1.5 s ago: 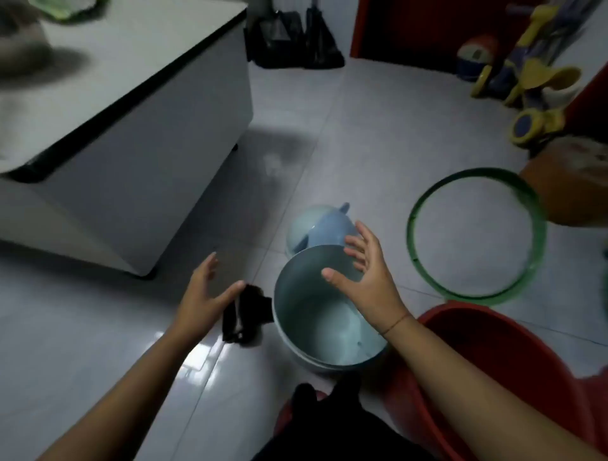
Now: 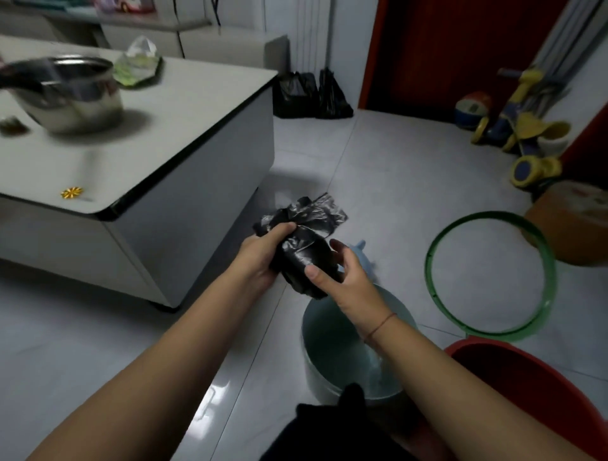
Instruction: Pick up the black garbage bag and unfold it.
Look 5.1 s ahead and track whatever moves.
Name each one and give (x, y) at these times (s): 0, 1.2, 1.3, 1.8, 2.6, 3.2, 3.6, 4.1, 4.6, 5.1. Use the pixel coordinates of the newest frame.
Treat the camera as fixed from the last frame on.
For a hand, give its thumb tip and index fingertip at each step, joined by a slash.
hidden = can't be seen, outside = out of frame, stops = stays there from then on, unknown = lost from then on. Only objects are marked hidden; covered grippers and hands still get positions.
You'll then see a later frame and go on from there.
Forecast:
roll of black garbage bags: (304, 259) outside outside outside outside outside outside outside outside outside
left hand: (295, 226)/(294, 226) outside (589, 415)/outside outside outside outside outside outside outside outside
right hand: (305, 267)/(322, 240) outside outside outside outside outside outside outside outside outside

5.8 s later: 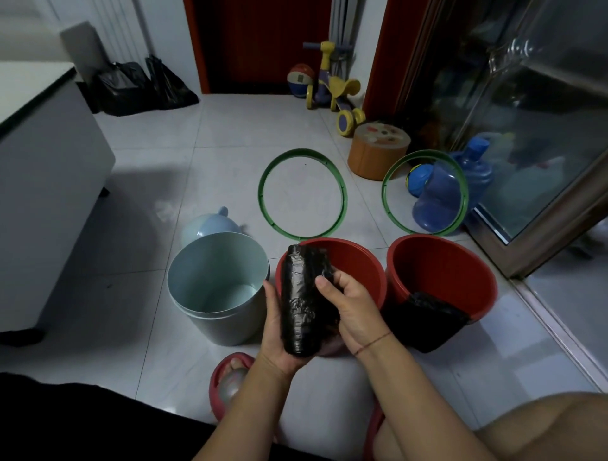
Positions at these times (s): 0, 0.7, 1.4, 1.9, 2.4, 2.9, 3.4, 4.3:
roll of black garbage bags: (301, 300) (295, 310) (254, 320) (288, 303) (301, 306) (262, 317) (276, 318) (249, 285)
black garbage bag: hidden (325, 268) (330, 272) (321, 294) (315, 258) (319, 288) (316, 306) (307, 319)
left hand: (275, 278)/(330, 283) (279, 291)/(313, 282) (247, 298)/(282, 284) (288, 292)/(306, 286) (301, 288)/(317, 286) (249, 307)/(272, 288) (273, 300)/(296, 291) (216, 261)/(261, 261)
right hand: (312, 279)/(309, 276) (335, 266)/(343, 274) (390, 255)/(392, 259) (339, 289)/(301, 307) (320, 284)/(307, 281) (349, 272)/(343, 273) (310, 295)/(304, 294) (271, 296)/(284, 267)

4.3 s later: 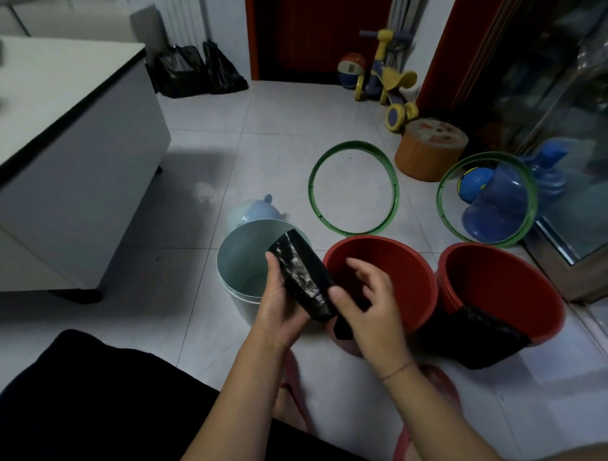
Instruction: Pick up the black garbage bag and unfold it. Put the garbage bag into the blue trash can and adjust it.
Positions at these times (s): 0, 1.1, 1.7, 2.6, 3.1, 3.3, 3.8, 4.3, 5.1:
roll of black garbage bags: (304, 276) (257, 288) (233, 286) (177, 258) (110, 262) (126, 266) (169, 281) (193, 310) (164, 286)
black garbage bag: hidden (314, 245) (276, 259) (241, 207) (208, 193) (221, 191) (247, 227) (252, 257) (250, 238)
left hand: (276, 248)/(317, 253) (251, 268)/(275, 264) (233, 274)/(257, 263) (182, 246)/(204, 238) (113, 237)/(135, 237) (131, 245)/(150, 252) (184, 269)/(181, 278) (208, 296)/(199, 309) (216, 177)/(254, 214)
right hand: (329, 290)/(345, 262) (348, 213)/(340, 213) (284, 244)/(281, 241) (261, 175)/(255, 176) (253, 150)/(246, 151) (264, 145)/(259, 145) (268, 188)/(263, 191) (274, 215)/(266, 217) (249, 215)/(242, 210)

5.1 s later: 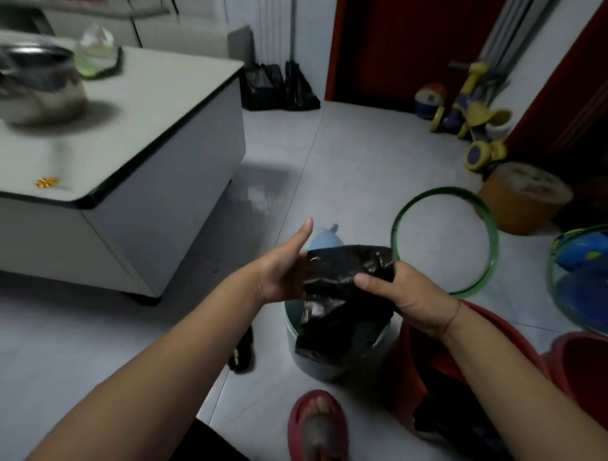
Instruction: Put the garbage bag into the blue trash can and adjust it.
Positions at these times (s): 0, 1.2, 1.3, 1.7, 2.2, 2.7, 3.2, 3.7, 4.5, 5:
black garbage bag: (344, 297) (379, 277) (378, 278) (392, 230) (400, 154) (383, 181) (349, 280) (349, 312) (322, 335) (301, 335)
left hand: (315, 219)/(345, 263) (396, 148)/(398, 159) (391, 164)/(392, 172) (413, 80)/(414, 92) outside (343, 81)/(355, 95) (282, 195)/(309, 229) (293, 224)/(327, 272) (252, 207)/(281, 253) (235, 213)/(269, 251)
right hand: (355, 275)/(341, 263) (403, 165)/(386, 167) (410, 168)/(382, 179) (437, 84)/(438, 85) outside (436, 124)/(422, 124) (410, 234)/(400, 243) (363, 269)/(328, 289) (380, 297)/(346, 318) (349, 314)/(322, 332)

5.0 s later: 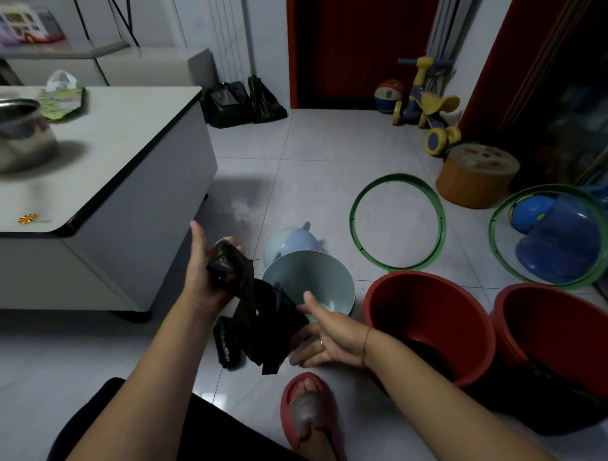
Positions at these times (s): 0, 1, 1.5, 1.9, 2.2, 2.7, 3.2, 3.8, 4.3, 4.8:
black garbage bag: (261, 314) (306, 295) (300, 320) (286, 322) (281, 291) (289, 270) (309, 303) (301, 298) (296, 314) (299, 313)
left hand: (191, 219)/(225, 247) (239, 257)/(240, 302) (302, 267)/(301, 274) (300, 251)/(312, 262) (259, 262)/(280, 268) (224, 251)/(252, 247) (248, 256)/(274, 266) (242, 270)/(256, 273) (212, 263)/(216, 272) (298, 292)/(287, 297)
right hand: (303, 292)/(288, 312) (358, 203)/(338, 221) (327, 197)/(309, 205) (294, 252)/(307, 261) (328, 241)/(319, 257) (377, 230)/(352, 238) (363, 231)/(334, 250) (336, 304)/(325, 292) (349, 314)/(356, 298) (328, 276)/(317, 290)

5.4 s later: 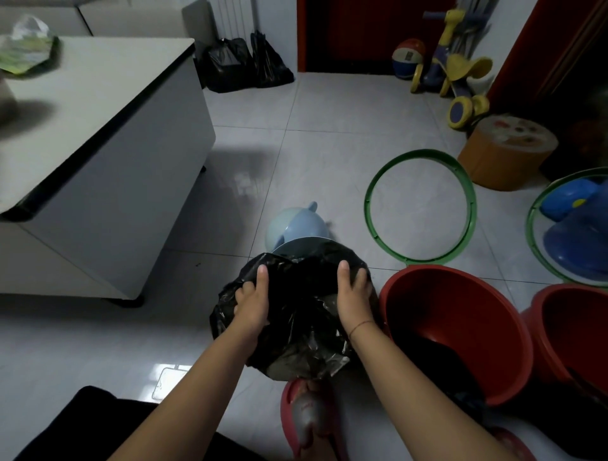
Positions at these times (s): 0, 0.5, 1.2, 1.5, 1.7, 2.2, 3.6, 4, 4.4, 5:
black garbage bag: (296, 314) (310, 298) (312, 291) (311, 284) (312, 282) (310, 293) (311, 305) stops
left hand: (262, 271)/(252, 274) (258, 257)/(283, 265) (271, 228)/(298, 255) (285, 218)/(293, 232) (287, 216)/(299, 229) (243, 252)/(262, 269) (250, 253)/(284, 263) (276, 255)/(286, 270) (285, 257)/(314, 280) (286, 260)/(310, 283)
right hand: (344, 261)/(358, 262) (360, 242)/(357, 253) (349, 225)/(348, 253) (339, 223)/(333, 239) (344, 217)/(339, 230) (345, 223)/(337, 226) (338, 263)/(316, 267) (342, 254)/(329, 270) (335, 259)/(306, 280) (320, 252)/(298, 278)

